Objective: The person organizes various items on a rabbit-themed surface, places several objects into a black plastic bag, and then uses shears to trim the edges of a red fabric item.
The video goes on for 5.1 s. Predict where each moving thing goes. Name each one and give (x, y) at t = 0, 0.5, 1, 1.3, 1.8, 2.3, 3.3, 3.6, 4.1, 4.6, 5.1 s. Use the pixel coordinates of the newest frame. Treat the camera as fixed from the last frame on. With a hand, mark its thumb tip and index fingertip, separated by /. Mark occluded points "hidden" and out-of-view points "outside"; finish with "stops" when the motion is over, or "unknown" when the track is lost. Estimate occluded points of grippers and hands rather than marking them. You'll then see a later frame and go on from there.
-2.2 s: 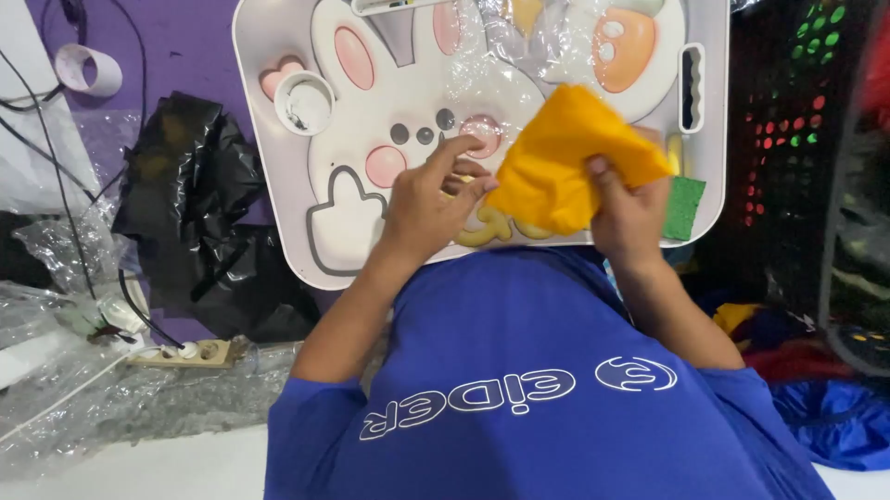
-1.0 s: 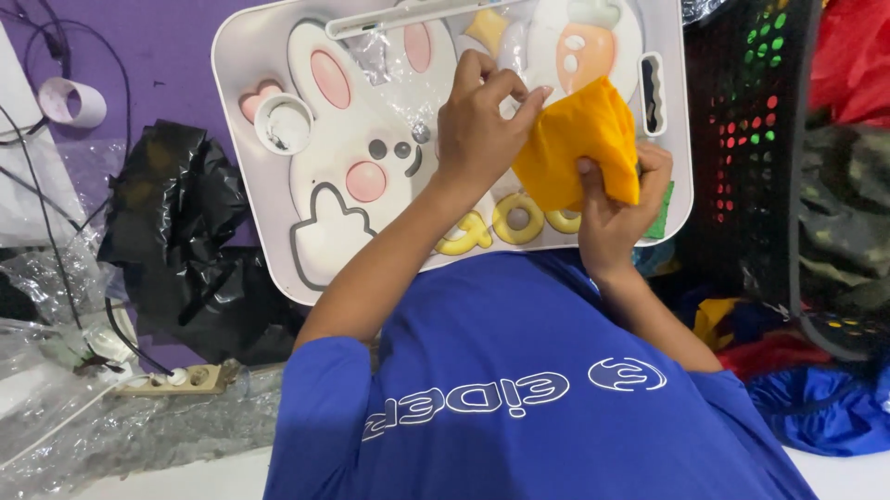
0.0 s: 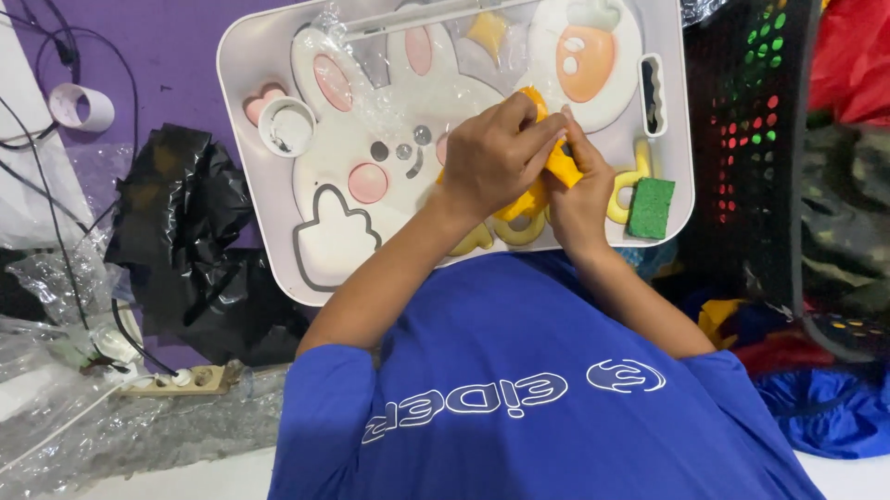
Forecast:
folded yellow fabric: (535, 160) (498, 149) (516, 133) (487, 136) (494, 122) (487, 126) (467, 177) (425, 171) (405, 127) (462, 168) (473, 161)
clear plastic bag: (396, 100) (417, 99) (478, 97) (475, 125) (497, 134) (496, 141) (492, 195) (469, 191) (424, 133) (454, 131) (461, 115)
left hand: (549, 127)/(559, 117) (544, 127)/(542, 117) (457, 143)/(400, 131) (476, 156)/(443, 106) (511, 208)/(503, 161) (488, 188)/(472, 141) (453, 202)/(449, 130) (412, 175)/(408, 130) (383, 146)/(368, 133) (411, 198)/(399, 178) (477, 191)/(487, 139)
right hand: (539, 167)/(557, 115) (555, 140)/(528, 145) (573, 136)/(554, 124) (547, 131)/(518, 130) (522, 163)/(525, 149) (525, 166)/(532, 160) (508, 207)/(518, 183) (480, 213)/(487, 208) (507, 153)/(525, 117) (482, 181)/(499, 119) (478, 192)/(492, 134)

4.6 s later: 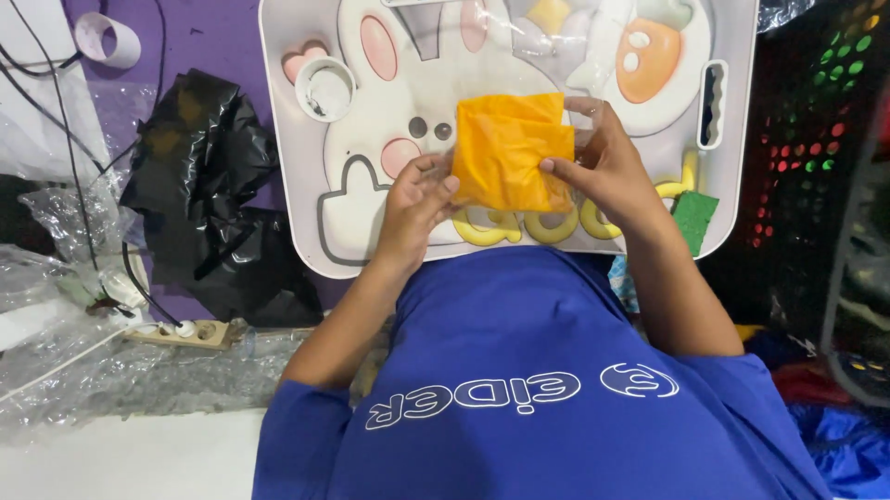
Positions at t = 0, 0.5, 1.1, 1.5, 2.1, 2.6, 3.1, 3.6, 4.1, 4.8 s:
folded yellow fabric: (513, 151) (528, 146) (522, 152) (519, 155) (518, 158) (514, 162) (524, 170) (554, 134) (548, 74) (533, 72)
clear plastic bag: (515, 111) (529, 94) (520, 86) (521, 86) (519, 87) (513, 83) (528, 104) (542, 81) (544, 64) (528, 69)
left hand: (456, 178)/(444, 155) (526, 177)/(548, 123) (520, 161)/(524, 98) (519, 164)/(522, 101) (522, 166)/(526, 102) (518, 176)/(530, 119) (469, 173)/(516, 134) (478, 129)/(500, 106) (470, 95)/(477, 80) (458, 87)/(458, 71)
right hand: (533, 168)/(560, 102) (529, 179)/(553, 119) (524, 168)/(540, 101) (518, 180)/(533, 111) (517, 182)/(534, 115) (519, 189)/(530, 123) (534, 193)/(535, 127) (574, 191)/(583, 120) (592, 96)/(596, 74) (578, 80)/(596, 62)

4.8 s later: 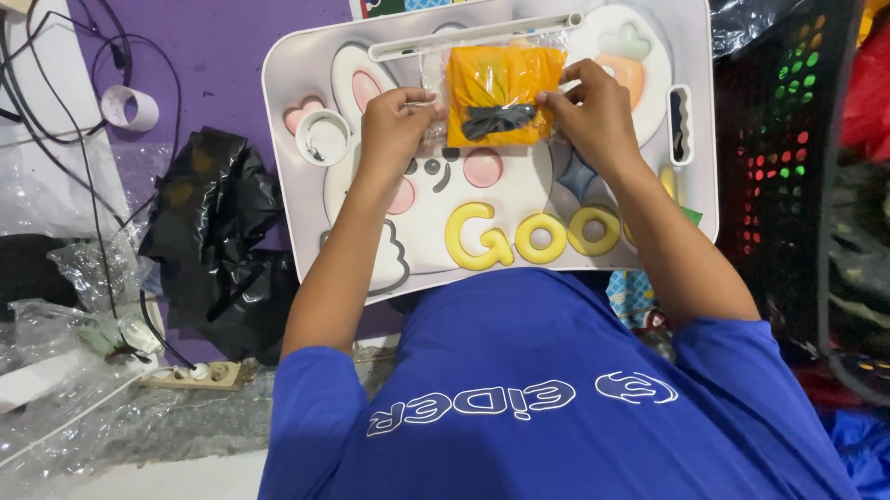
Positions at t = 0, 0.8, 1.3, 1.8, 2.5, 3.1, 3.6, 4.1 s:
folded yellow fabric: (502, 96) (480, 94) (482, 87) (485, 85) (483, 88) (491, 81) (496, 76) (516, 58)
clear plastic bag: (498, 93) (477, 91) (483, 84) (486, 82) (484, 85) (491, 79) (496, 75) (516, 65)
left hand: (435, 112)/(435, 99) (392, 108)/(386, 89) (481, 94)/(475, 45) (481, 93)/(473, 43) (484, 93)/(471, 43) (489, 94)/(473, 42) (493, 93)/(478, 40) (485, 90)/(477, 33)
right hand: (544, 100)/(559, 84) (482, 127)/(480, 70) (482, 130)/(483, 69) (478, 128)/(483, 66) (480, 127)/(489, 65) (496, 111)/(495, 54) (499, 112)/(499, 56) unknown

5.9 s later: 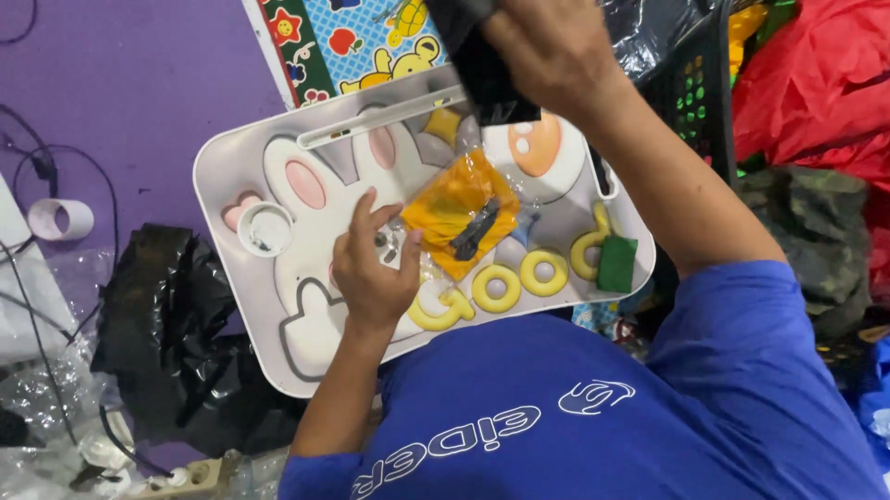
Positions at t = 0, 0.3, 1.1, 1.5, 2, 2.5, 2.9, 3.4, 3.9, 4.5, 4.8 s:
folded yellow fabric: (462, 215) (462, 215) (470, 225) (473, 221) (492, 245) (520, 250) (467, 259) (466, 230) (464, 223) (464, 209) (462, 200)
clear plastic bag: (464, 215) (464, 215) (469, 224) (471, 221) (494, 242) (524, 246) (469, 257) (467, 231) (465, 222) (466, 206) (464, 196)
black plastic mailer bag: (480, 58) (340, 173) (335, 195) (326, 206) (329, 207) (343, 192) (345, 174) (362, 175) (358, 187) stops
left hand: (413, 229)/(370, 191) (413, 243)/(323, 214) (317, 252)/(306, 251) (295, 255)/(281, 253) (312, 253)/(285, 245) (344, 223)/(328, 222) (394, 220)/(382, 223) (418, 243)/(412, 239) (419, 258)/(415, 240) (429, 250)/(421, 247) (433, 253)/(427, 245)
right hand: (498, 28)/(486, 17) (381, 224)/(366, 219) (476, 214)/(436, 161) (487, 208)/(459, 147) (497, 242)/(517, 203) (543, 239)/(538, 194) (480, 236)/(479, 207) (481, 203)/(499, 183) (457, 227)/(483, 190) (444, 207)/(480, 180) (448, 206)/(478, 183)

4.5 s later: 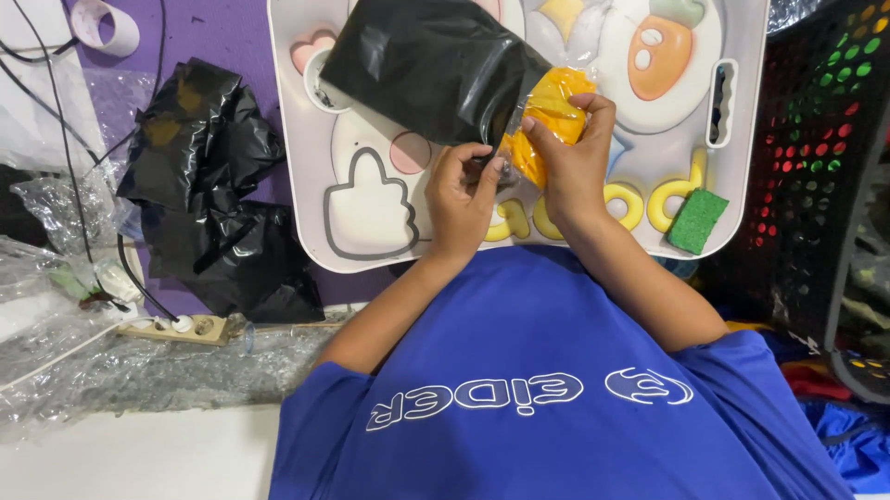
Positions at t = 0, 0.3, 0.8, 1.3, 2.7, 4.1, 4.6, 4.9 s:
folded yellow fabric: (551, 122) (555, 108) (558, 97) (541, 106) (555, 128) (566, 133) (537, 148) (536, 156)
clear plastic bag: (551, 122) (555, 108) (558, 97) (541, 106) (555, 128) (566, 133) (537, 148) (536, 156)
black plastic mailer bag: (435, 69) (442, 67) (452, 64) (421, 69) (415, 88) (492, 42) stops
left hand: (500, 158)/(492, 153) (504, 163)/(501, 152) (503, 168)/(461, 142) (496, 136)/(485, 103) (538, 108)/(532, 40) (474, 115)/(417, 89) (526, 131)/(492, 94) (499, 127)/(512, 109)
right hand: (525, 119)/(575, 96) (532, 117)/(574, 97) (540, 101)/(574, 90) (539, 122)/(584, 71) (553, 144)/(600, 115) (583, 95)/(599, 80) (555, 111)/(560, 108) (572, 108)/(572, 111)

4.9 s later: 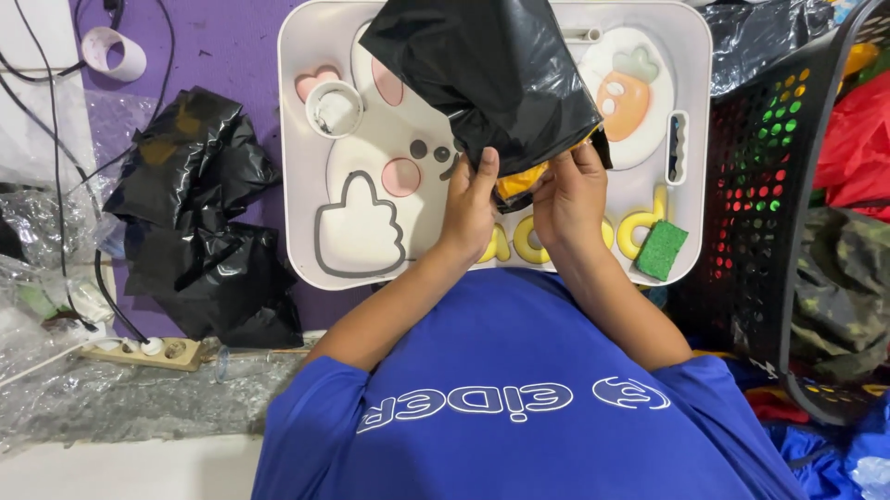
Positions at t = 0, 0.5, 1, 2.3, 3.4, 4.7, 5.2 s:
black plastic mailer bag: (484, 81) (486, 79) (511, 87) (526, 93) (552, 125) (477, 109) (484, 94)
left hand: (492, 150)/(502, 136) (502, 153)/(498, 139) (518, 159)/(510, 137) (580, 234)/(617, 184) (523, 157)/(493, 116) (401, 133)/(393, 105) (428, 140)/(417, 133)
right hand: (556, 137)/(556, 140) (540, 151)/(549, 143) (547, 152)/(556, 121) (577, 203)/(580, 183) (610, 232)/(609, 220) (631, 151)/(618, 133) (520, 169)/(532, 140)

